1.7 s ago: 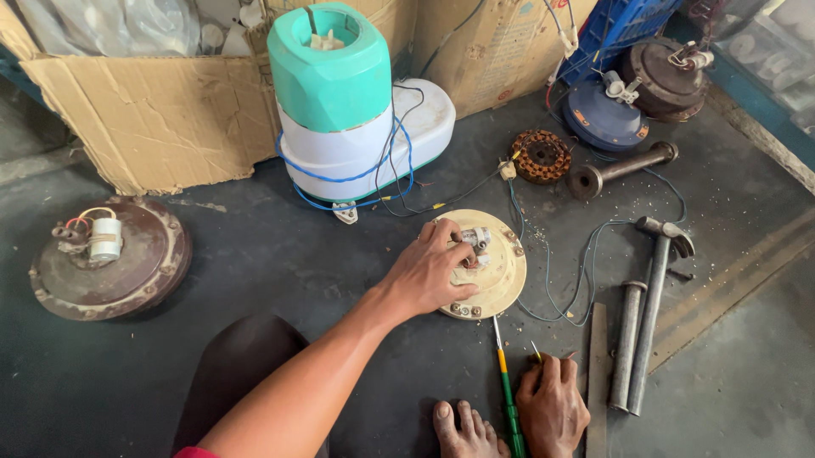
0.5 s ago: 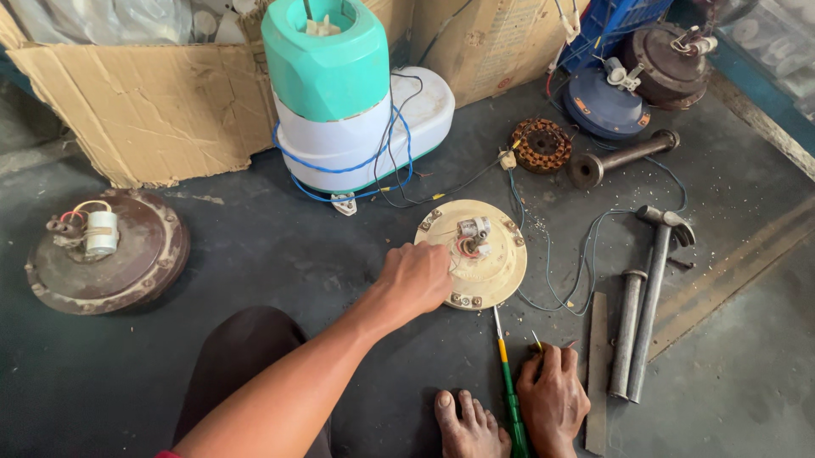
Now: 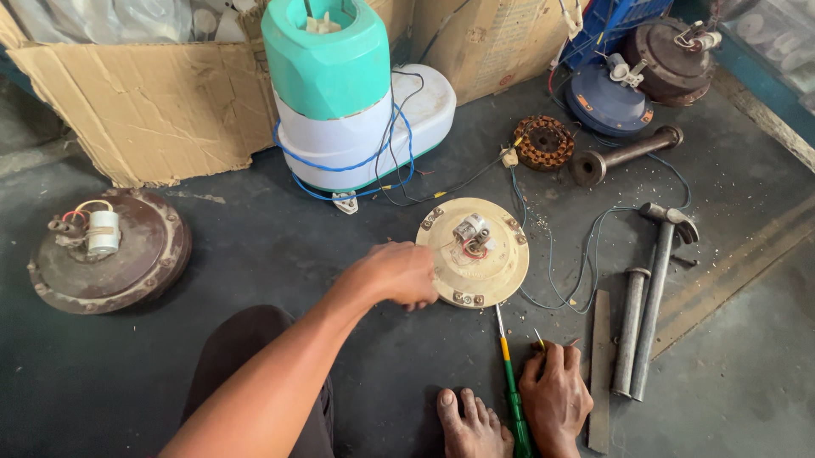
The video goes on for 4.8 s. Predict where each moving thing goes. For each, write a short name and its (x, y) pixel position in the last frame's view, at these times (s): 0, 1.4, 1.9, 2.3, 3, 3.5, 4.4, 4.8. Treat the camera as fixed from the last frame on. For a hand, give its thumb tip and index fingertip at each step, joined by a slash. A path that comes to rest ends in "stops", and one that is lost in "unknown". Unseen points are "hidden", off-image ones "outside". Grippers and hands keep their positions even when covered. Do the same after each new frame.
left hand: (422, 295)/(416, 300) (401, 254)/(401, 253) (405, 253)/(403, 253) (413, 228)/(411, 229) (436, 238)/(443, 212) (444, 246)/(458, 230) (459, 237)/(459, 231) (455, 241)/(448, 225)

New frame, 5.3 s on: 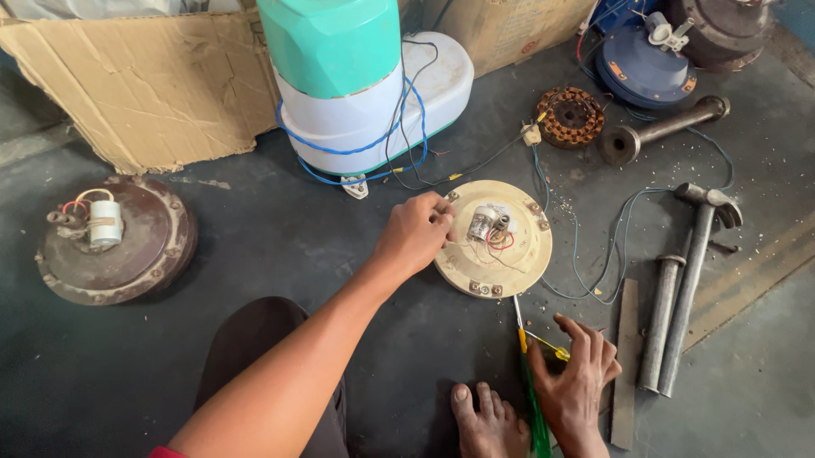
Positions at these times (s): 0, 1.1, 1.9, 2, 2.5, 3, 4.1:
small yellow screwdriver: (559, 352) (586, 360) stops
left hand: (447, 216)/(450, 217) (486, 239)/(478, 218) (482, 224)/(472, 210) (476, 221)/(473, 209) (467, 222)/(472, 210) (483, 237)/(470, 207) (487, 241)/(469, 216)
right hand: (535, 343)/(561, 316) (507, 256)/(512, 241) (487, 248)/(516, 206) (484, 246)/(508, 197) (483, 233)/(492, 206) (492, 256)/(504, 237) (504, 253)/(513, 245)

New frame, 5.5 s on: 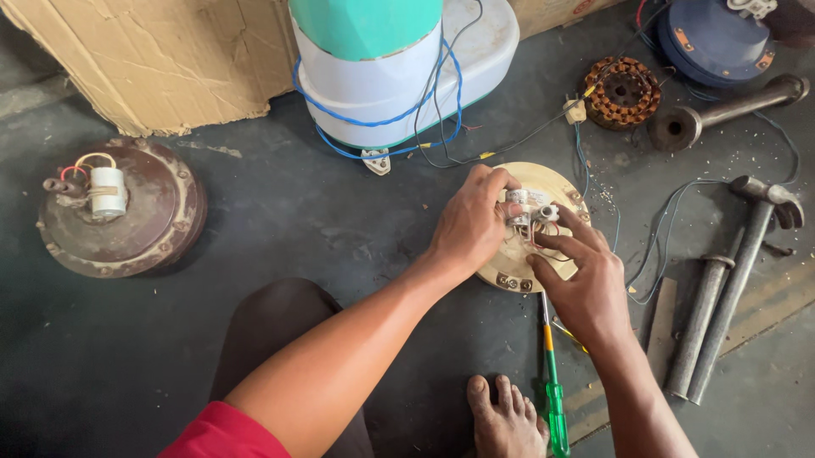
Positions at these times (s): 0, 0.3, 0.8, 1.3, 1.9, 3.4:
left hand: (516, 205)/(512, 187) (509, 204)/(514, 196) (491, 235)/(476, 230) (520, 232)/(528, 234) (526, 239)/(529, 227) (536, 266)/(544, 264)
right hand: (535, 261)/(539, 236) (546, 257)/(554, 227) (545, 279)/(552, 270) (538, 294)/(548, 286) (554, 290)/(566, 284) (554, 275)/(553, 286)

